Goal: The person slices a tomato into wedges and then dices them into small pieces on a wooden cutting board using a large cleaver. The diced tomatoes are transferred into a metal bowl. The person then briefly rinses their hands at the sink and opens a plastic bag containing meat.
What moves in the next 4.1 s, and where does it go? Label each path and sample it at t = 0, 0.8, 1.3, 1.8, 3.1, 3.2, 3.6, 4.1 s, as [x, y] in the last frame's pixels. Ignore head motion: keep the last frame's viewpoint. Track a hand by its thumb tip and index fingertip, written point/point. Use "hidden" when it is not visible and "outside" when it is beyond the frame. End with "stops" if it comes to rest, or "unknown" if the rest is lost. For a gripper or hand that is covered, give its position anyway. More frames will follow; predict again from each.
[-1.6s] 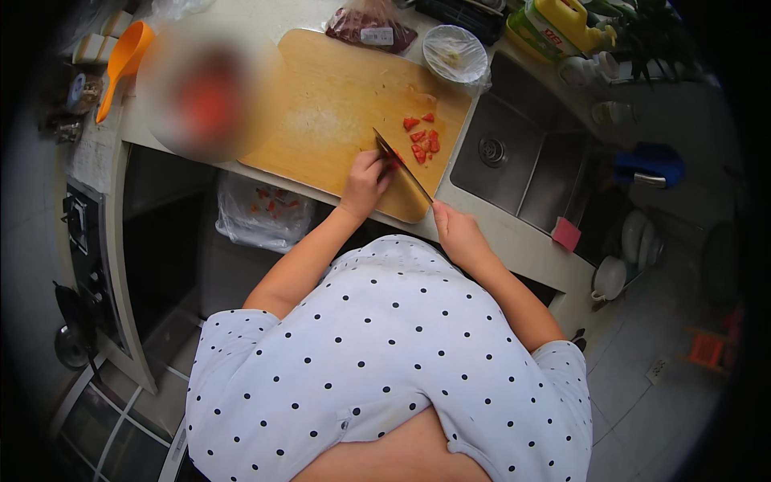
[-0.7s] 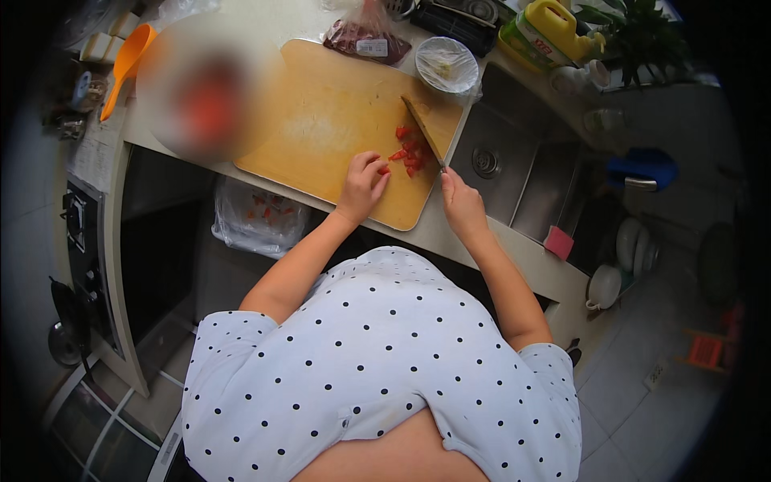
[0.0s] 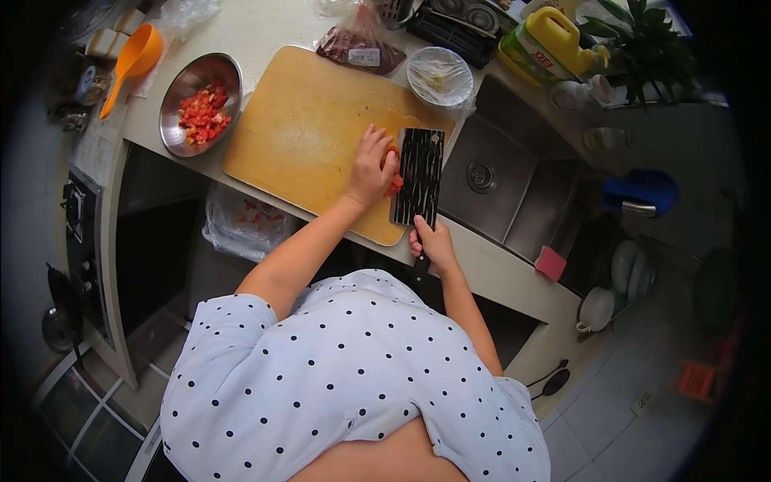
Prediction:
black cleaver: [419, 188] [255, 124] [272, 120] [371, 138] [370, 156] stops
bunch of diced tomato pieces: [394, 176] [243, 101] [215, 106] [215, 106] hidden hidden hidden hidden
metal spatula with wooden handle: hidden hidden hidden hidden [625, 315] [625, 315] [625, 315] [628, 299]
left hand: [390, 153]/[389, 137] [245, 86]/[240, 76] [198, 91]/[196, 87] [198, 81]/[205, 83] [191, 90]/[185, 88] [184, 84]/[176, 76] [170, 80]/[162, 68] [141, 88]/[131, 78]
right hand: [416, 216]/[415, 229] [254, 152]/[262, 162] [284, 135]/[294, 143] [395, 185]/[401, 157] [457, 246]/[461, 236] [486, 257]/[488, 250] [606, 311]/[605, 309] [609, 306]/[609, 306]

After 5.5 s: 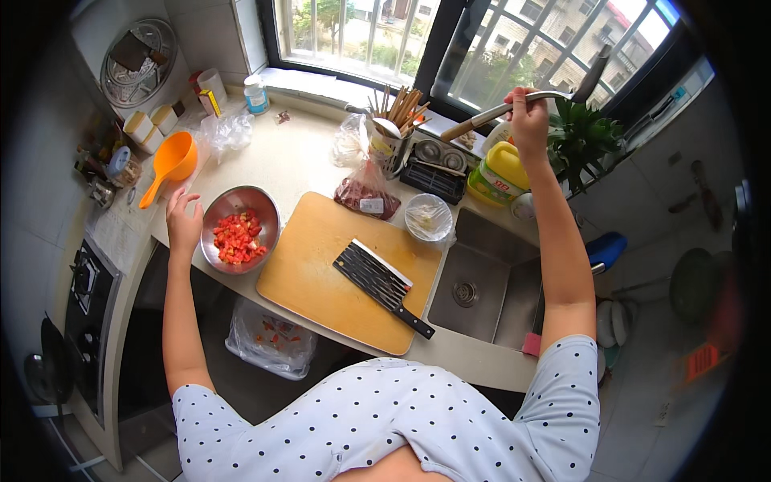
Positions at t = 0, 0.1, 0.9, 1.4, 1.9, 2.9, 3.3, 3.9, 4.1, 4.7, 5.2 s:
metal spatula with wooden handle: [525, 100] [511, 91] [443, 59] [474, 80] [449, 54] [472, 64] [428, 70] [422, 83] stops
left hand: [196, 205]/[195, 197] [194, 206]/[193, 198] [201, 208]/[200, 202] [205, 211]/[204, 205] [208, 205]/[208, 200] [208, 207]/[207, 201] [208, 212]/[207, 207] [204, 221]/[203, 217] [207, 211]/[206, 206] [246, 192]/[243, 185] [253, 214]/[251, 203]
right hand: [517, 89]/[514, 93] [498, 80]/[497, 86] [434, 61]/[431, 62] [468, 75]/[460, 76] [444, 52]/[437, 53] [468, 59]/[461, 59] [421, 69]/[418, 72] [410, 82]/[420, 93] [433, 98]/[440, 102] [591, 327]/[587, 330] [627, 330]/[630, 323]

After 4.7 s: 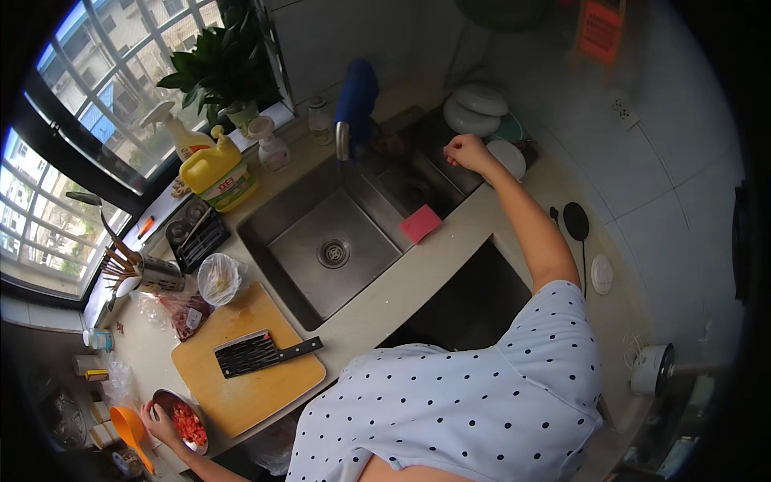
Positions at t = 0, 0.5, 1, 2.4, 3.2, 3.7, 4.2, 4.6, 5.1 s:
small white bowl: hidden [480, 76] [474, 82] [211, 358] [154, 363] [147, 369] stops
clear plastic bag of meat: [186, 312] [186, 312] [186, 312] [186, 312] [186, 312] [185, 319] [169, 347] [186, 344] [182, 346]
left hand: [155, 406]/[150, 403] [161, 423]/[154, 419] [182, 439]/[165, 432] [180, 427]/[176, 424] [184, 422]/[180, 418] [167, 399]/[164, 394] [168, 343]/[165, 336] [181, 339]/[181, 333] [178, 339]/[175, 332]
right hand: [442, 150]/[444, 155] [493, 96]/[490, 87] [477, 85]/[471, 71] [225, 314]/[233, 320] [167, 348]/[172, 349] [176, 302]/[177, 293] [173, 331]/[167, 328] [180, 328]/[186, 329] [177, 328]/[183, 331]

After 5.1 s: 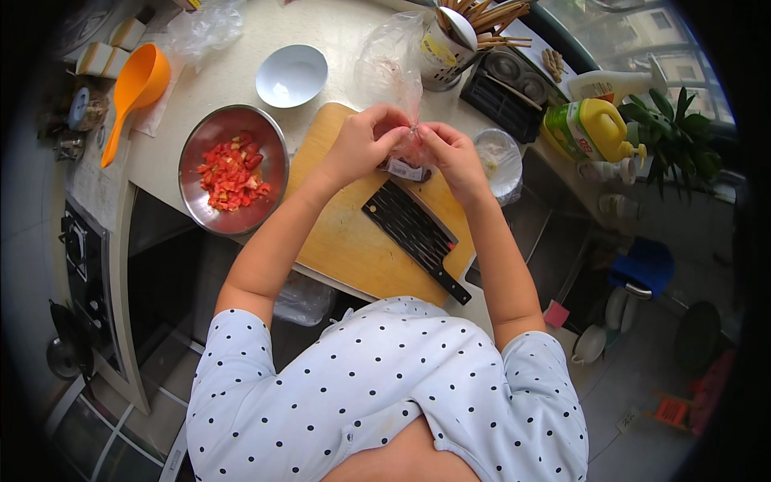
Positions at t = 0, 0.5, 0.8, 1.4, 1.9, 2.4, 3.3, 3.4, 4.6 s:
left hand: [404, 133]/[409, 122] [414, 150]/[411, 144] [415, 153]/[416, 147] [412, 158]/[414, 149] [406, 152]/[409, 150] [416, 166]/[412, 158] [414, 144]/[418, 149] [415, 146]/[418, 148] [394, 123]/[398, 117]
right hand: [423, 127]/[410, 129] [434, 146]/[427, 142] [439, 150]/[432, 144] [428, 153]/[424, 147] [425, 151]/[424, 149] [417, 164]/[426, 157] [419, 155]/[424, 152] [422, 155]/[426, 149] [393, 195]/[392, 190]

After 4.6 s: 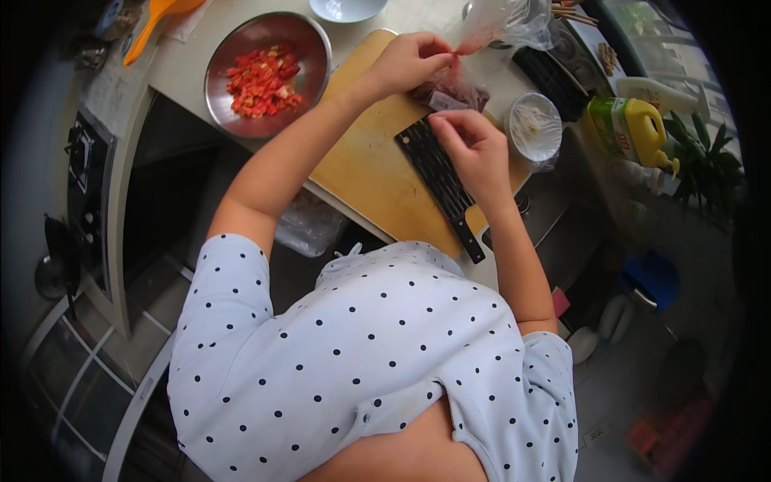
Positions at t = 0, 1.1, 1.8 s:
clear plastic bag of meat: [451, 87] [454, 84] [469, 114]
left hand: [449, 58]/[452, 55] [439, 65]/[438, 55] [466, 108]/[475, 104]
right hand: [437, 124]/[435, 120] [494, 96]/[495, 89] [516, 125]/[507, 112]

